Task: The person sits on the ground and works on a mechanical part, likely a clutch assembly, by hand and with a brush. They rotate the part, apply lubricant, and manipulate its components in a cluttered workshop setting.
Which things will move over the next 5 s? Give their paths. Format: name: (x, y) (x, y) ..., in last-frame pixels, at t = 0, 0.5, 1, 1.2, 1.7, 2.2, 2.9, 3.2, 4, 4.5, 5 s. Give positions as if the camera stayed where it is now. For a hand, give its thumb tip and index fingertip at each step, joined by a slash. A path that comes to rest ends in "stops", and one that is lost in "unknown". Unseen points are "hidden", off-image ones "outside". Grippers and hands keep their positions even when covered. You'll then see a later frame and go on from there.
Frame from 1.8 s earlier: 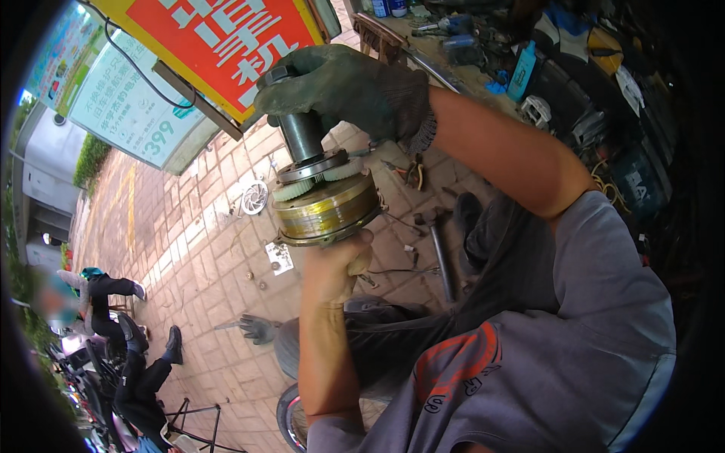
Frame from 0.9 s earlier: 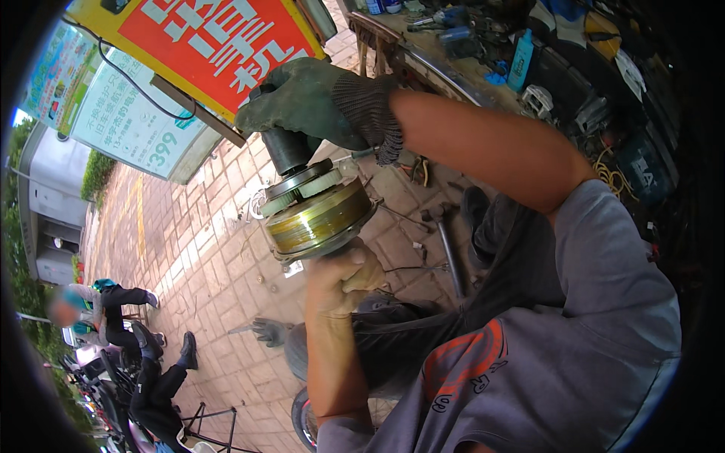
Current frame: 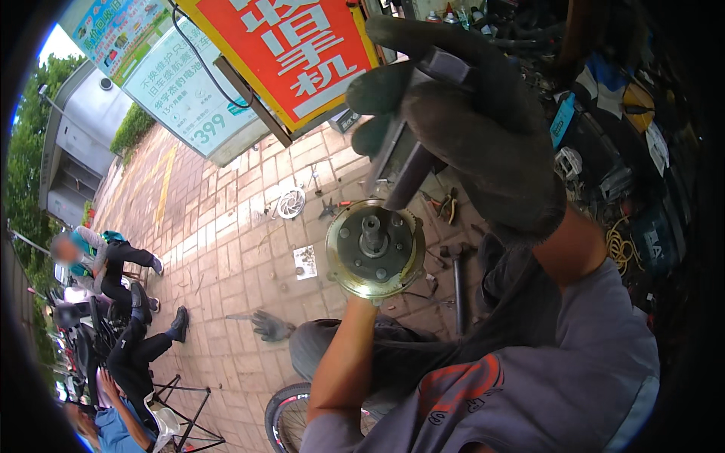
brass-coloured hub motor with white gears and axle: (375, 248) (365, 258) (367, 257) (363, 248) (353, 234) (366, 207) (382, 218) (383, 219) (388, 220) (412, 200) (377, 196)
dark steel deep socket: (425, 130) (413, 194) (401, 199) (420, 165) (425, 145) (427, 136) (414, 147) (426, 103) (417, 152) (440, 126) (417, 136)
left hand: (370, 231)/(385, 213) (354, 233)/(372, 212) (355, 233)/(371, 210) (346, 235)/(359, 211) (361, 228)/(353, 203) (395, 242)/(387, 232) (405, 251)/(404, 248) (407, 254)/(408, 246) (407, 256)/(406, 249) (427, 241)/(429, 222) (397, 235)/(400, 229)
right hand: (427, 109)/(389, 33) (399, 230)/(367, 138) (388, 234)/(359, 150) (403, 199)/(380, 119) (416, 161)/(396, 94) (415, 122)/(402, 83) (401, 116)/(390, 122) (430, 87)/(424, 69) (416, 110)/(412, 109) (449, 111)/(430, 93) (424, 126)/(404, 117)

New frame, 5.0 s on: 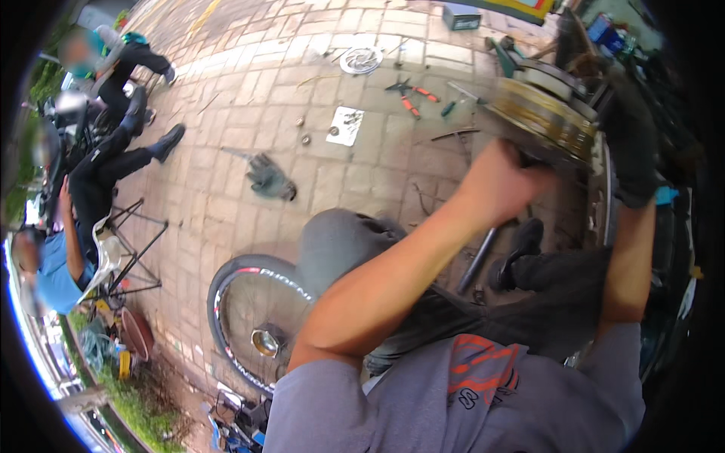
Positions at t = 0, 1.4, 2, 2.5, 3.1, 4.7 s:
brass-coloured hub motor with white gears and axle: (544, 113) (215, 166) (214, 227) (217, 229) (213, 243) (237, 198)
small brass gear: (300, 122) (300, 122) (300, 122) (296, 127) (290, 114) (261, 101)
left hand: (543, 172)/(541, 165) (258, 166)/(255, 197) (245, 210)/(247, 237) (252, 207)/(252, 224) (251, 211)/(250, 221) (285, 205)/(272, 192)
right hand: (615, 95)/(600, 70) (472, 134)/(468, 126) (314, 122)/(293, 109) (307, 125)/(285, 118) (296, 115)/(296, 102) (301, 84)/(233, 66)

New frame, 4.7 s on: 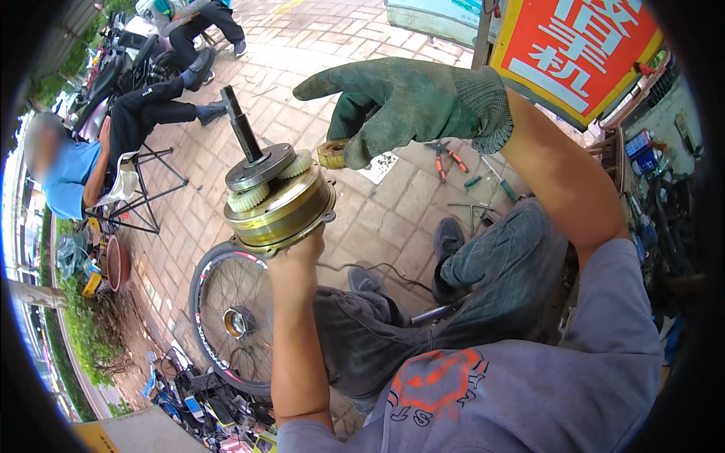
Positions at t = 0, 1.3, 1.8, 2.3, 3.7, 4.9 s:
brass-coloured hub motor with white gears and axle: (278, 202) (265, 205) (248, 223) (254, 210) (305, 174) (302, 177)
small brass gear: (332, 155) (350, 120) (421, 175) (413, 167) stops
left hand: (313, 223)/(307, 208) (302, 219)/(295, 211) (286, 239)/(282, 245) (292, 224)/(286, 248) (333, 210)/(331, 203) (331, 204)/(330, 200)
right hand: (363, 153)/(316, 104) (368, 119)/(342, 78) (421, 177)/(430, 167) (440, 182)/(447, 177) (359, 73)/(319, 73) (289, 136)/(285, 104)

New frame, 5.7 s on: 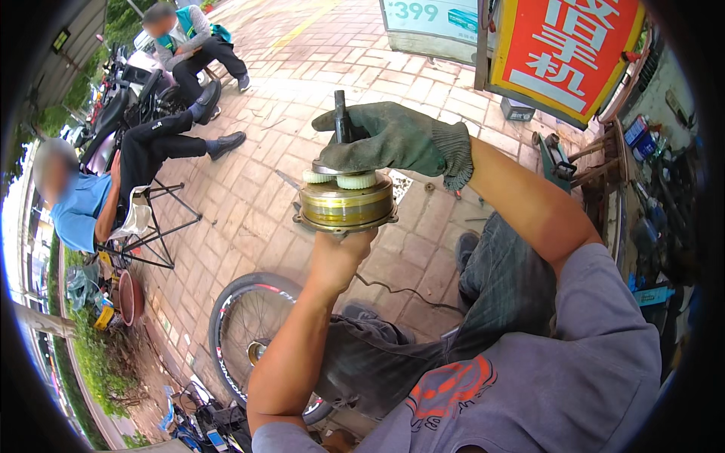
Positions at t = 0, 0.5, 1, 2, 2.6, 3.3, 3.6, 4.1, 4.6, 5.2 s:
brass-coloured hub motor with white gears and axle: (344, 197) (330, 190) (308, 188) (330, 160) (385, 132) (369, 183) (341, 220) (326, 197) (324, 192) (264, 242)
left hand: (369, 228)/(369, 225) (357, 217)/(356, 218) (337, 210)/(334, 202) (349, 194)/(343, 199) (384, 205)/(369, 183) (292, 430)/(298, 424) (286, 414)/(294, 414) (289, 312)/(280, 280) (334, 256)/(334, 222) (302, 258)/(295, 233)
right hand: (330, 158)/(325, 131) (440, 54)/(364, 86) (414, 114)/(393, 123) (358, 195)/(342, 187) (388, 161)/(352, 144) (373, 214)/(365, 208) (339, 248)/(334, 235) (321, 235)/(319, 219) (319, 230)/(306, 215) (313, 265)/(279, 228)

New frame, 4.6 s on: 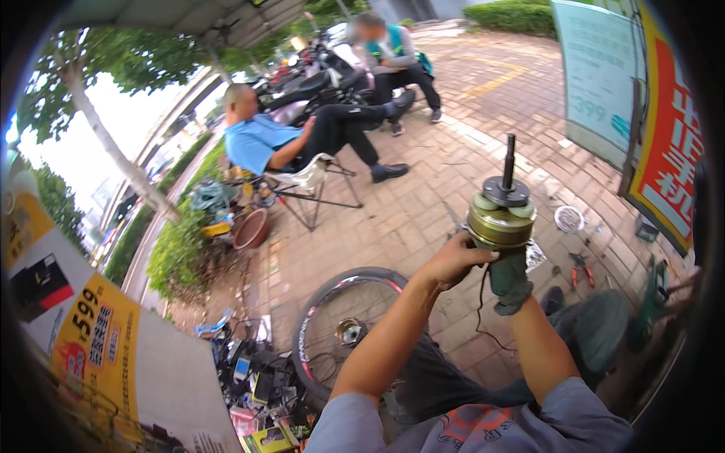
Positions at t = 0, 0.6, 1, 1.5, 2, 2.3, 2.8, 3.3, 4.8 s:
brass-coloured hub motor with white gears and axle: (501, 217) (453, 229) (429, 242) (326, 264) (306, 293) (294, 339) (320, 323) (309, 342) outside
left hand: (493, 256)/(498, 240) (471, 251)/(472, 235) (450, 254)/(448, 254) (358, 272)/(355, 287) (335, 301)/(338, 317) (326, 333)/(328, 349) (345, 323)/(335, 313) (335, 342)/(331, 339) outside
right hand: (485, 242)/(480, 230) (479, 256)/(467, 226) (469, 256)/(456, 227) (449, 300)/(453, 310) (415, 292)/(412, 310) (411, 267)/(415, 274) (377, 220)/(370, 229) (363, 255)/(370, 268) (335, 424)/(336, 422)

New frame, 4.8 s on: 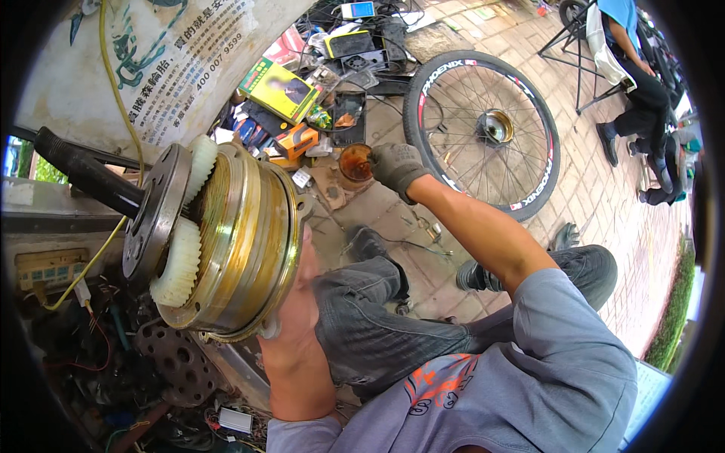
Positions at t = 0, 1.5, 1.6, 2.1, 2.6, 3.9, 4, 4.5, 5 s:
brass-coloured hub motor with white gears and axle: (227, 238) (222, 206) (231, 190) (311, 127) (407, 124) (382, 116) (390, 122) (419, 124) (410, 124)
thin grease applicator stick: (366, 162) (382, 167) (389, 162) (593, 136) (607, 229) (619, 185) (595, 180) (514, 140) (556, 165)
left hand: (290, 221)/(282, 248) (292, 203)/(294, 225) (298, 192)/(298, 203) (373, 155)/(350, 140) (435, 152)/(419, 120) (432, 162)/(419, 143) (442, 168)/(429, 151) (464, 175)/(454, 161) (452, 169)/(435, 140)
right hand: (375, 164)/(376, 161) (397, 176)/(396, 169) (412, 170)/(411, 165) (664, 183)/(647, 171) (647, 267)/(651, 261) (686, 223)/(672, 197) (678, 200)/(655, 181) (593, 182)/(573, 158) (619, 211)/(626, 189)

